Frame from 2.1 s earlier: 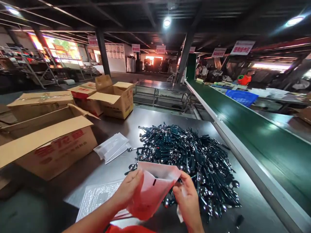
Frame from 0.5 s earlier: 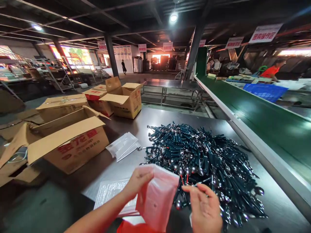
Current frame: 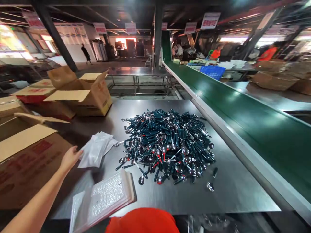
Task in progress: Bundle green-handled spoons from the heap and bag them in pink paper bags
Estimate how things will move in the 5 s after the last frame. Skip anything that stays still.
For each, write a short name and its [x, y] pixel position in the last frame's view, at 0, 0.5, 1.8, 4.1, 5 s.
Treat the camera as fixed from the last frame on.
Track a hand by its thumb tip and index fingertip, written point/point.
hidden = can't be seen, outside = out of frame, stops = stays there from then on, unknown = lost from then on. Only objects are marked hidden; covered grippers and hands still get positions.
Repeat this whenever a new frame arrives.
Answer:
bundle of green-handled spoons: hidden hidden [164, 129] [144, 176] [134, 177]

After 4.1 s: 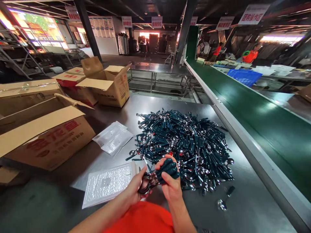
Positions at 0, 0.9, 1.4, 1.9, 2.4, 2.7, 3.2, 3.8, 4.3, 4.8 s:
bundle of green-handled spoons: [158, 176] [147, 175] [147, 175] [147, 176] [148, 177] [149, 178] [151, 178] [151, 178] [146, 180] [157, 177]
right hand: [163, 172]/[167, 157] [161, 178]/[164, 175] [165, 173]/[166, 180] [161, 175]/[158, 170] [166, 174]/[164, 164] [165, 173]/[164, 174] [162, 172]/[160, 170] [163, 170]/[160, 166] [155, 170]/[155, 169] [163, 170]/[166, 172]

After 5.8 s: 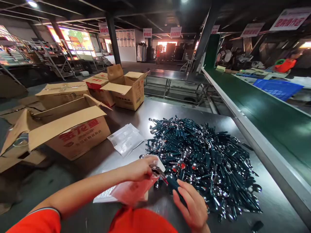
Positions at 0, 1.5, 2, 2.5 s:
pink padded bag: [136, 186] [167, 199] [159, 183] [173, 195]
left hand: [150, 180]/[150, 181] [171, 190]/[181, 183] [155, 166]/[154, 180] [167, 171]/[176, 179]

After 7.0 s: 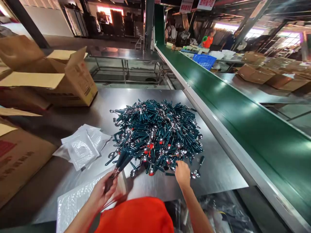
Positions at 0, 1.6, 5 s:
bundle of green-handled spoons: [117, 170] [111, 176] hidden
left hand: [116, 172]/[116, 174] [108, 179]/[107, 187] unknown
right hand: [177, 165]/[173, 162] [161, 160]/[158, 157] [148, 152]/[149, 148]

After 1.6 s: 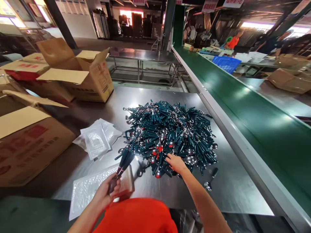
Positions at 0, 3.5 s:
right hand: [169, 164]/[167, 161] [160, 153]/[161, 150]

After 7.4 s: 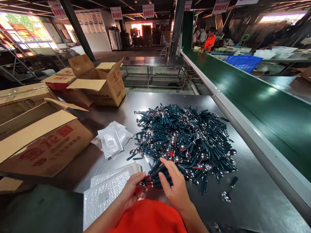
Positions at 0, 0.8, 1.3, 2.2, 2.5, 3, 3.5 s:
bundle of green-handled spoons: [152, 177] [156, 183] [167, 177] [159, 178] [166, 180] [159, 182] [162, 173]
pink padded bag: [107, 197] [107, 197] [107, 197] [107, 197] [105, 191] [117, 193] hidden
left hand: [147, 172]/[146, 177] [157, 176]/[156, 184] [161, 141]/[160, 134] [149, 165]/[153, 178] [129, 183]/[132, 182] [133, 178]/[132, 178] unknown
right hand: [162, 172]/[160, 160] [166, 169]/[166, 174] [179, 168]/[179, 172] [165, 170]/[168, 171] [173, 174]/[177, 177] [167, 174]/[169, 178] [172, 168]/[172, 170]

